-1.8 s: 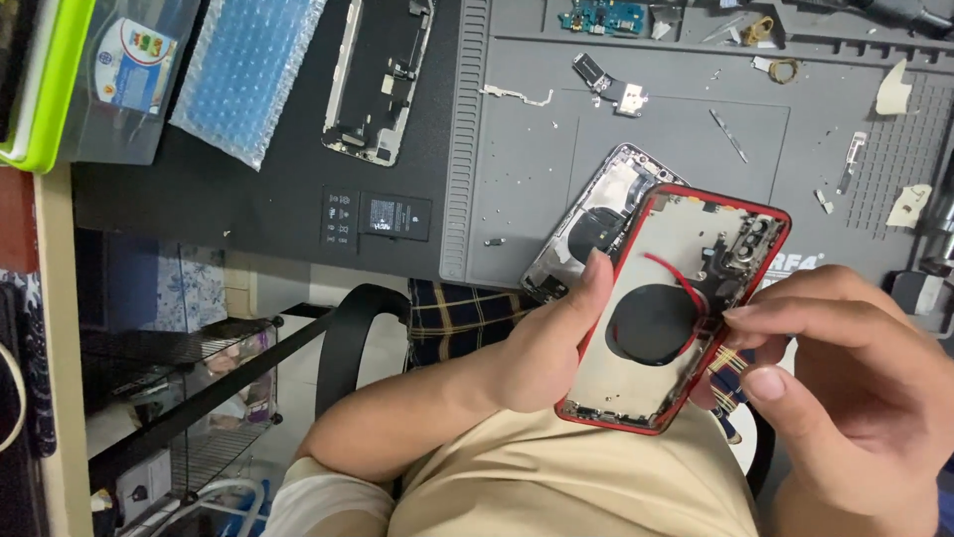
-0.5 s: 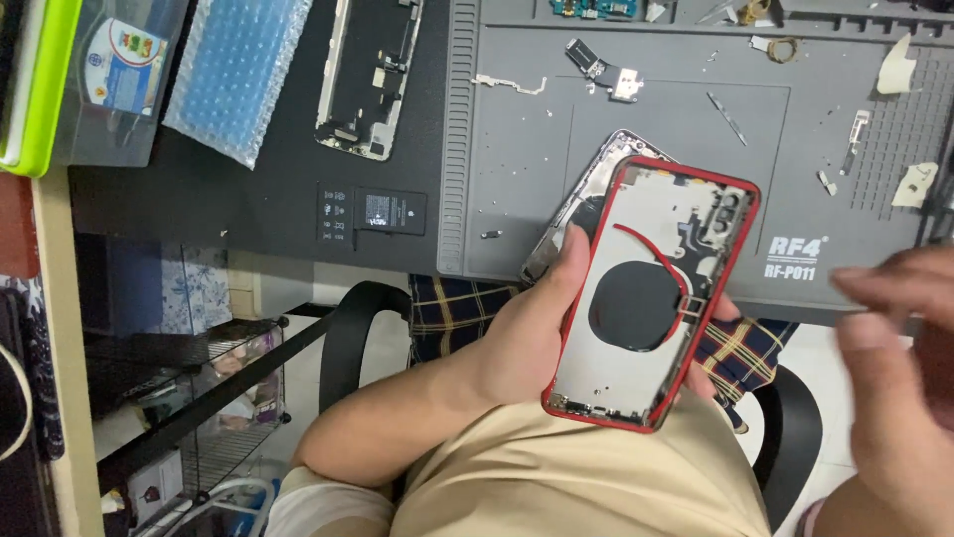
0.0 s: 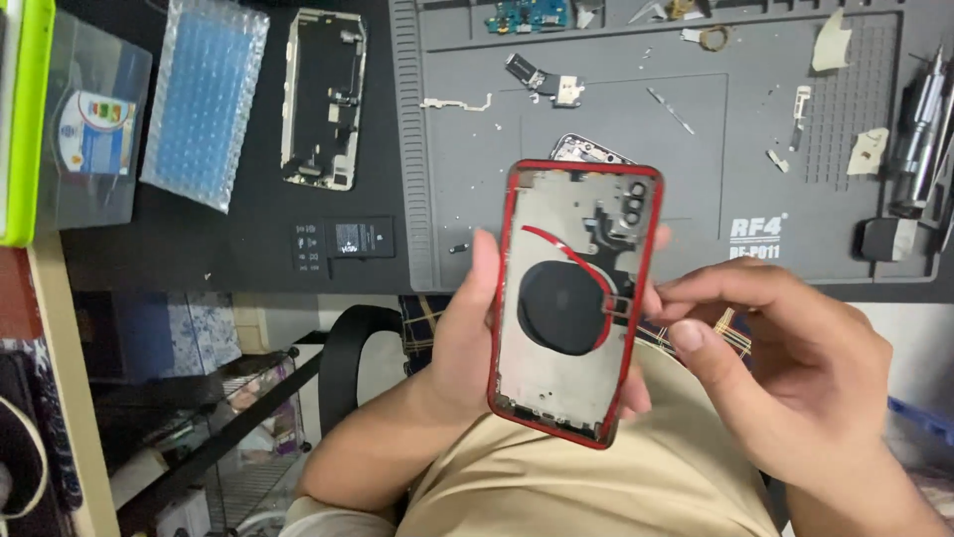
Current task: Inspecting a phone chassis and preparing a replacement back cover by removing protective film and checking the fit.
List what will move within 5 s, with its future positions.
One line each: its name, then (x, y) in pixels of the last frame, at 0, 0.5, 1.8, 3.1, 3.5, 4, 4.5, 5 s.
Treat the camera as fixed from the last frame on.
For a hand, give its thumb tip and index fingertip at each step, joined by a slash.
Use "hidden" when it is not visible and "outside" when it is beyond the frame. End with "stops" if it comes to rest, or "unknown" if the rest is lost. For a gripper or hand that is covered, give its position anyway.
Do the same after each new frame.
phone back cover housing: (575, 303) (600, 302) (559, 280) (555, 281) (574, 285) (589, 283) (560, 265) (574, 283)
small metal SIM tray: (617, 306) hidden hidden (760, 233) stops
long red film strip: (638, 306) (661, 255) (618, 263) (592, 251) (602, 256) (613, 254) (642, 317) (651, 330)
short red film strip: (587, 167) (606, 233) (543, 174) hidden hidden hidden (550, 171) (578, 207)
short red film strip: (549, 430) hidden (586, 385) hidden hidden hidden (574, 361) (583, 395)
long red film strip: (501, 283) hidden (504, 284) hidden hidden hidden (515, 282) (514, 303)
curved red film strip: (574, 254) (600, 300) (565, 249) (553, 278) (555, 267) (557, 255) (559, 243) (573, 273)
left hand: (479, 234)/(653, 234) (548, 349)/(625, 231) (476, 268)/(627, 244) (515, 357)/(610, 256) (554, 386)/(619, 267) (563, 383)/(606, 244) (489, 277)/(627, 269) (512, 318)/(631, 276)
right hand: (680, 321)/(677, 296) (631, 297)/(661, 279) (761, 230)/(760, 224) (612, 293)/(616, 297) (624, 276)/(630, 275) (643, 276)/(630, 260) (655, 293)/(644, 319) (628, 311)/(635, 313)

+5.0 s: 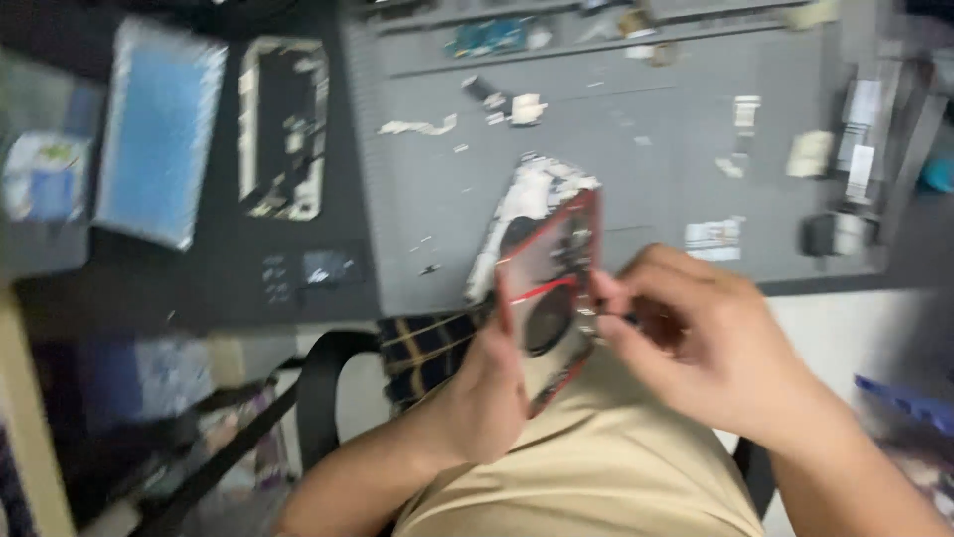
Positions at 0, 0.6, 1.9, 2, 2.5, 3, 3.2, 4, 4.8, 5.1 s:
phone back cover housing: (550, 298) (542, 327) (543, 336) (534, 329) (547, 301) (635, 338) (661, 371) (653, 384) (641, 375) (557, 367)
long red film strip: (633, 338) (658, 364) outside outside outside hidden hidden hidden hidden outside
short red film strip: (549, 224) (527, 210) (561, 223) (546, 219) (552, 182) (656, 223) (693, 267) (669, 299) hidden hidden
short red film strip: (567, 407) (580, 442) hidden hidden (576, 421) (614, 453) (627, 477) (611, 481) (598, 484) (553, 474)
long red film strip: (493, 321) (492, 347) (492, 321) (485, 315) (497, 293) (570, 326) (620, 328) hidden hidden (504, 360)
curved red film strip: (549, 288) (550, 291) (553, 293) (546, 291) (556, 262) (639, 301) (671, 336) (672, 340) (651, 334) (566, 323)
left hand: (491, 338)/(605, 286) (468, 307)/(580, 252) (479, 256)/(613, 282) (477, 264)/(594, 274) (485, 243)/(594, 238) (558, 293)/(675, 322) (613, 332)/(708, 384) (635, 343)/(714, 385) (593, 331)/(693, 366) (492, 315)/(615, 342)
right hand: (605, 320)/(612, 321) (681, 371)/(664, 374) unknown

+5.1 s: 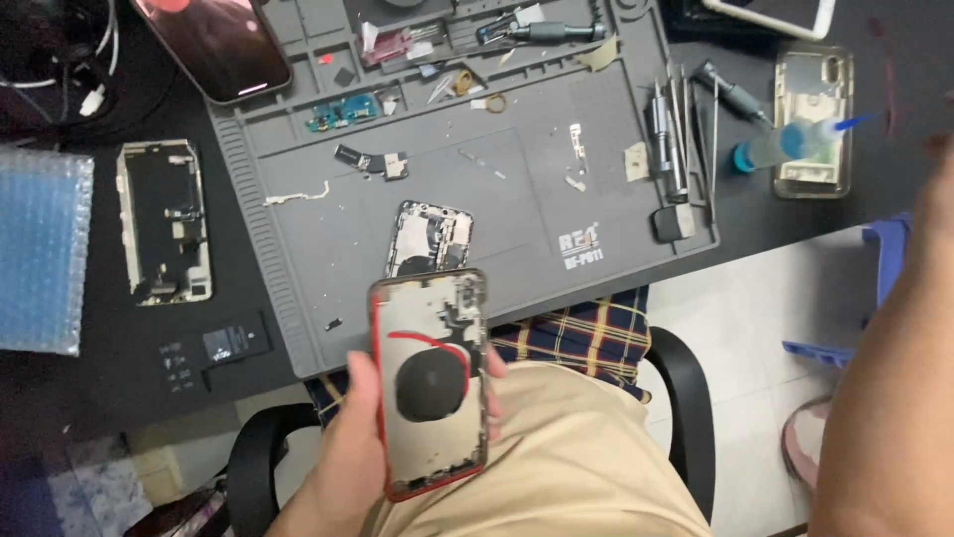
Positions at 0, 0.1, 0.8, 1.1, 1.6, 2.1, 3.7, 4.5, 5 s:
phone back cover housing: (431, 383) (418, 379) (435, 359) (429, 357) (433, 355) (426, 354) (462, 351) (494, 364) (500, 355)
short red film strip: hidden hidden hidden hidden outside (930, 144) hidden hidden hidden
short red film strip: (438, 485) (433, 479) (465, 456) (463, 458) (467, 452) (460, 449) (461, 461) (480, 457) (491, 461)
long red film strip: (379, 388) (367, 384) (390, 368) (382, 370) (389, 368) (384, 368) (415, 365) (469, 322) (460, 337)
curved red film strip: (432, 342) (422, 338) (438, 320) (432, 322) (436, 317) (431, 317) (456, 319) (490, 345) (531, 333)
left hand: (356, 348)/(485, 350) (341, 346)/(475, 337) (363, 328)/(480, 321) (358, 332)/(477, 334) (366, 324)/(474, 301) (357, 329)/(469, 309) (386, 327)/(497, 301) (447, 353)/(525, 337) (435, 327)/(534, 334)
right hand: outside/(931, 119) (946, 125)/(937, 120) (896, 175)/(922, 158) (892, 171)/(920, 168) outside (938, 156)/(938, 144) (708, 283)/(701, 244) (494, 346)/(494, 322) (519, 328)/(514, 321)

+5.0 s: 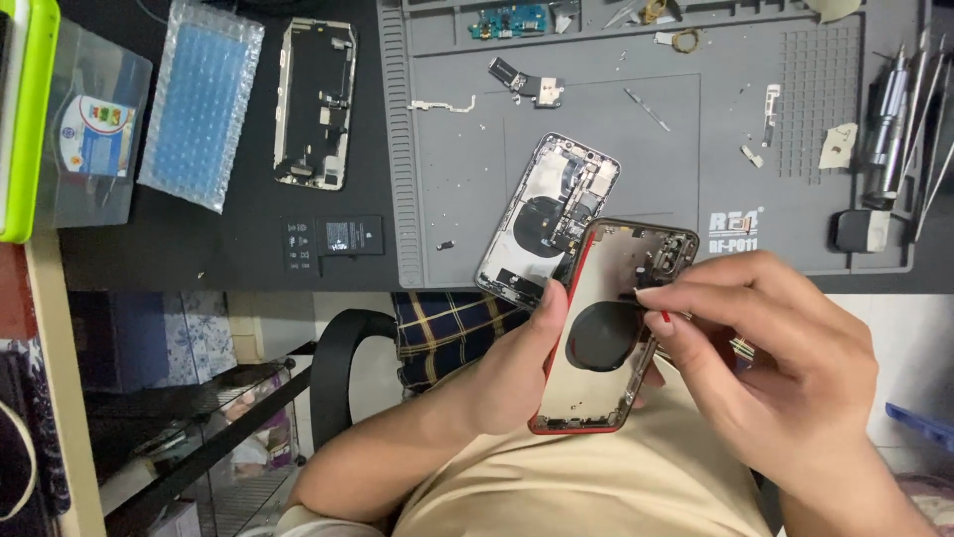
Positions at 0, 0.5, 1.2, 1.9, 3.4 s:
phone back cover housing: (611, 328) (617, 342) (619, 346) (597, 311) (560, 246)
short red film strip: (575, 431) (573, 447) (572, 453) (561, 433) (537, 385)
long red film strip: (571, 298) (571, 317) (572, 330) (544, 300) (492, 229)
curved red film strip: (662, 315) (650, 312) (635, 309) (608, 272) (553, 222)
left hand: (553, 281)/(650, 317) (561, 283)/(673, 335) (567, 283)/(682, 342) (531, 251)/(624, 293) (460, 261)/(556, 289)
right hand: (656, 306)/(654, 297) (690, 325)/(671, 304) (727, 344)/(717, 290) (637, 361)/(628, 356) (570, 389)/(595, 374)

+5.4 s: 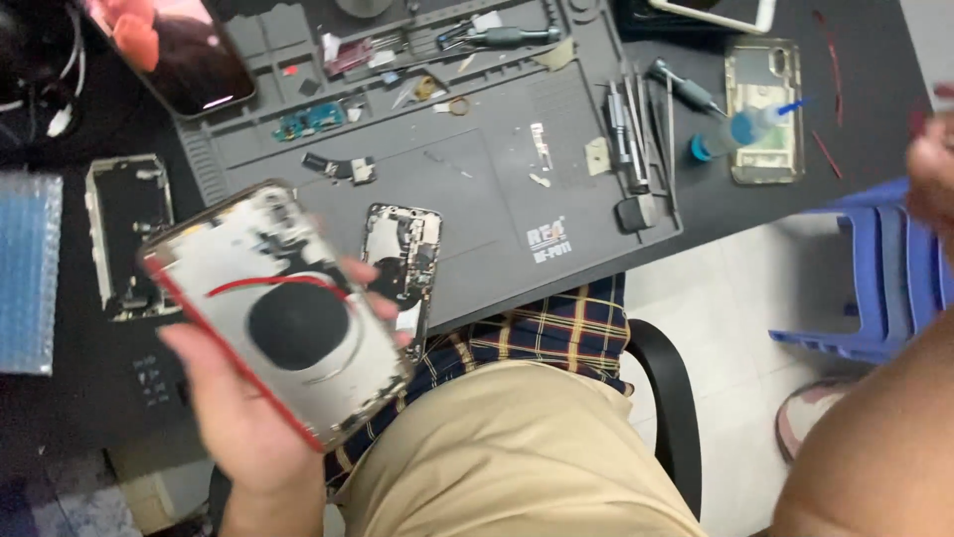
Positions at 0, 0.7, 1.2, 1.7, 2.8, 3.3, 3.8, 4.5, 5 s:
phone back cover housing: (277, 313) (264, 296) (285, 307) (444, 341) (412, 324) (369, 311) (280, 337) (255, 325) (255, 329)
short red film strip: (917, 122) hidden hidden hidden hidden hidden hidden (838, 124) (838, 124)
long red film strip: (228, 352) (217, 334) (313, 352) (392, 367) hidden hidden hidden (854, 109) hidden
curved red film strip: (276, 280) (251, 264) (268, 273) (434, 312) hidden (360, 270) (275, 298) (243, 287) (252, 291)
left hand: (165, 333)/(323, 248) (171, 317)/(275, 218) (162, 325)/(336, 253) (348, 345)/(488, 282) (359, 425)/(451, 303) (270, 293)/(423, 260) (171, 346)/(311, 257) (162, 334)/(269, 242) (152, 342)/(274, 247)

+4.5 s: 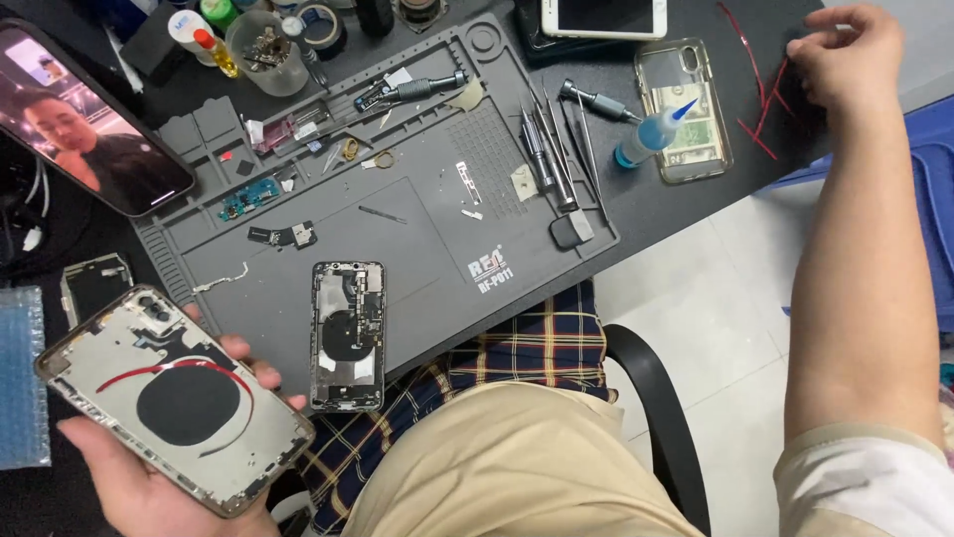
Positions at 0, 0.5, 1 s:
phone back cover housing: (176, 400) (177, 404) (331, 374)
curved red film strip: (161, 367) (170, 369) (319, 347)
left hand: (68, 427)/(194, 318) (67, 433)/(195, 323) (232, 391)/(371, 316)
right hand: (790, 44)/(806, 23) (871, 23)/(823, 22) (566, 302)/(570, 271)

